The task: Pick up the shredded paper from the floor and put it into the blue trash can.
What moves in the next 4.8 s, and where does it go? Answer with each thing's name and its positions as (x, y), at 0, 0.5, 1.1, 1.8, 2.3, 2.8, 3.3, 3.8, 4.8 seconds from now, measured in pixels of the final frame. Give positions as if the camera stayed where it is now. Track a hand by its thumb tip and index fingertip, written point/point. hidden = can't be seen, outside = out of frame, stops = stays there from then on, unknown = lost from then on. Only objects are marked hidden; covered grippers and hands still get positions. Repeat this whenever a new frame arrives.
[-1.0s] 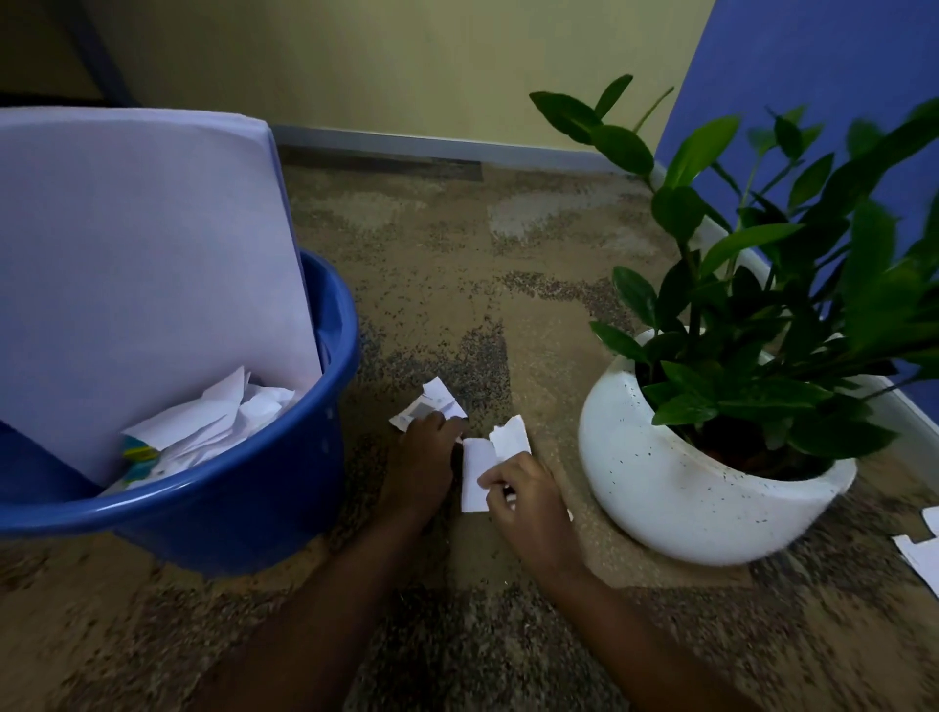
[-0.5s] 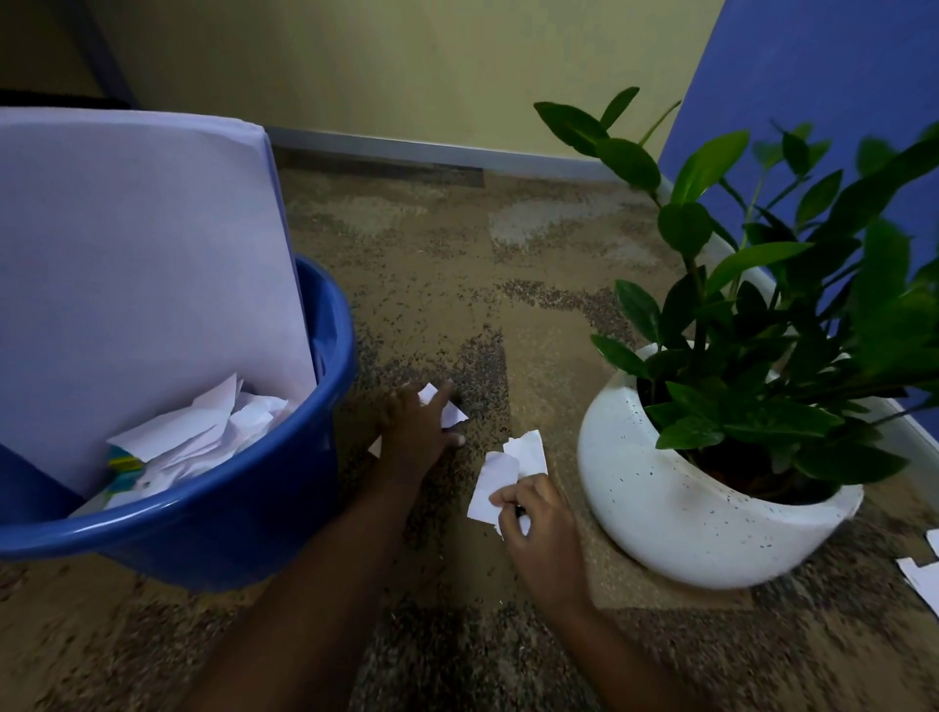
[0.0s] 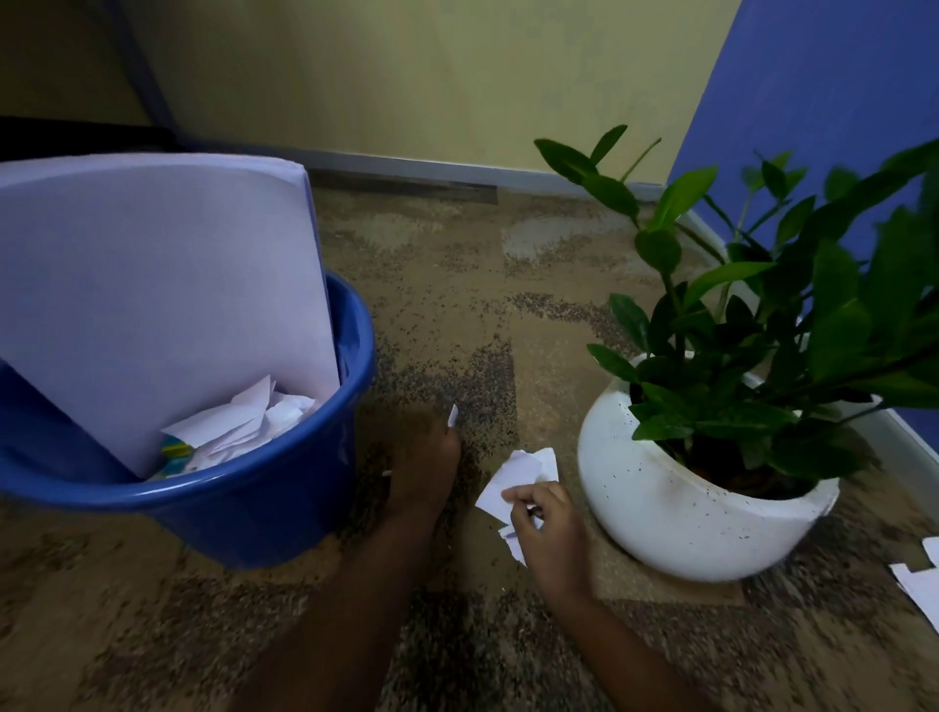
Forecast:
small crumpled white paper scrap: (450, 418) (462, 410) (206, 271) hidden hidden hidden hidden hidden hidden
wide torn white paper scraps: (516, 477) (502, 450) (441, 313) (315, 386) (333, 371) (333, 371) (333, 371) (333, 371) hidden
small pointed white paper scrap: (512, 545) (512, 545) (512, 545) (512, 545) (515, 533) (500, 535) (288, 313) hidden hidden
left hand: (445, 435)/(444, 423) (460, 456)/(465, 430) (239, 311)/(244, 280) (254, 415)/(213, 307) (491, 553)/(473, 467) (456, 596)/(442, 520) (432, 564)/(418, 505) (587, 613)/(578, 581) (888, 694)/(859, 664)
right hand: (523, 504)/(505, 498) (509, 480)/(492, 468) (449, 359)/(425, 346) (344, 368)/(309, 378) (514, 564)/(509, 542) (507, 557)/(497, 542) (308, 333)/(313, 311) (638, 546)/(611, 526) outside

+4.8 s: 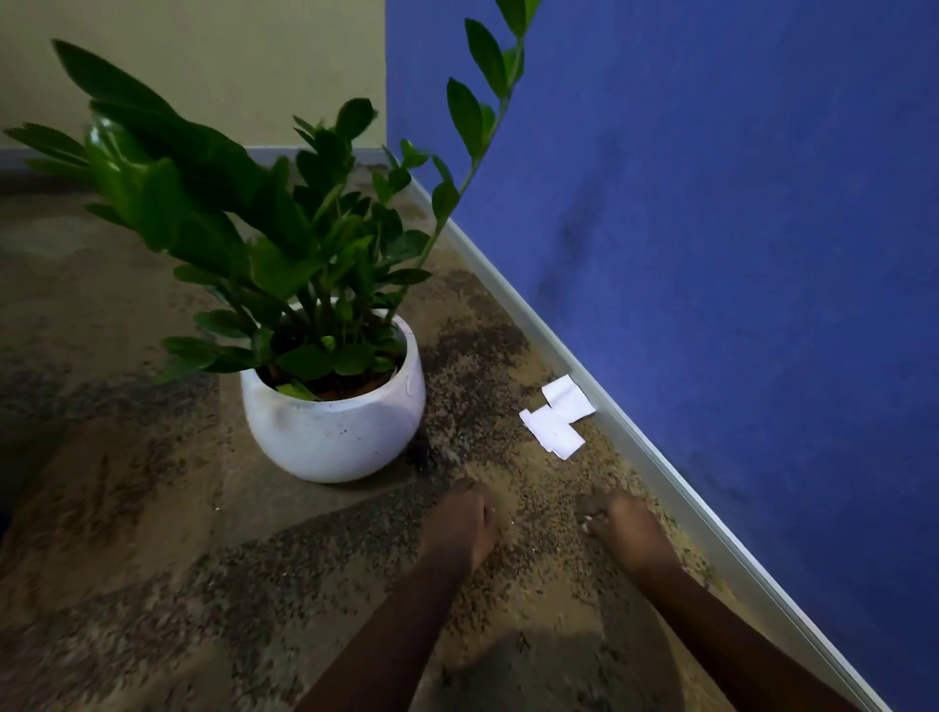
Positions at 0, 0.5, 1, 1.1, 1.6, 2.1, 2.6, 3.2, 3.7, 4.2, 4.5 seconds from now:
bunch of overlapping white paper pieces: (558, 417) (558, 417) (558, 417) (558, 417) (550, 418) (560, 427) (528, 431) (388, 538) (196, 487) outside outside
left hand: (490, 498)/(487, 487) (508, 485)/(521, 498) (494, 479)/(498, 468) (485, 478)/(492, 467) (479, 486)/(484, 476) (475, 494)/(480, 484) (431, 487)/(438, 478) (379, 524)/(387, 538) (171, 467)/(180, 474) outside outside
right hand: (585, 520)/(571, 526) (564, 512)/(560, 517) (534, 442)/(529, 446) (543, 423)/(547, 419) (520, 434)/(544, 393) (543, 437)/(569, 416) (523, 441)/(539, 420) (373, 543)/(376, 531) (172, 488)/(189, 506) outside outside

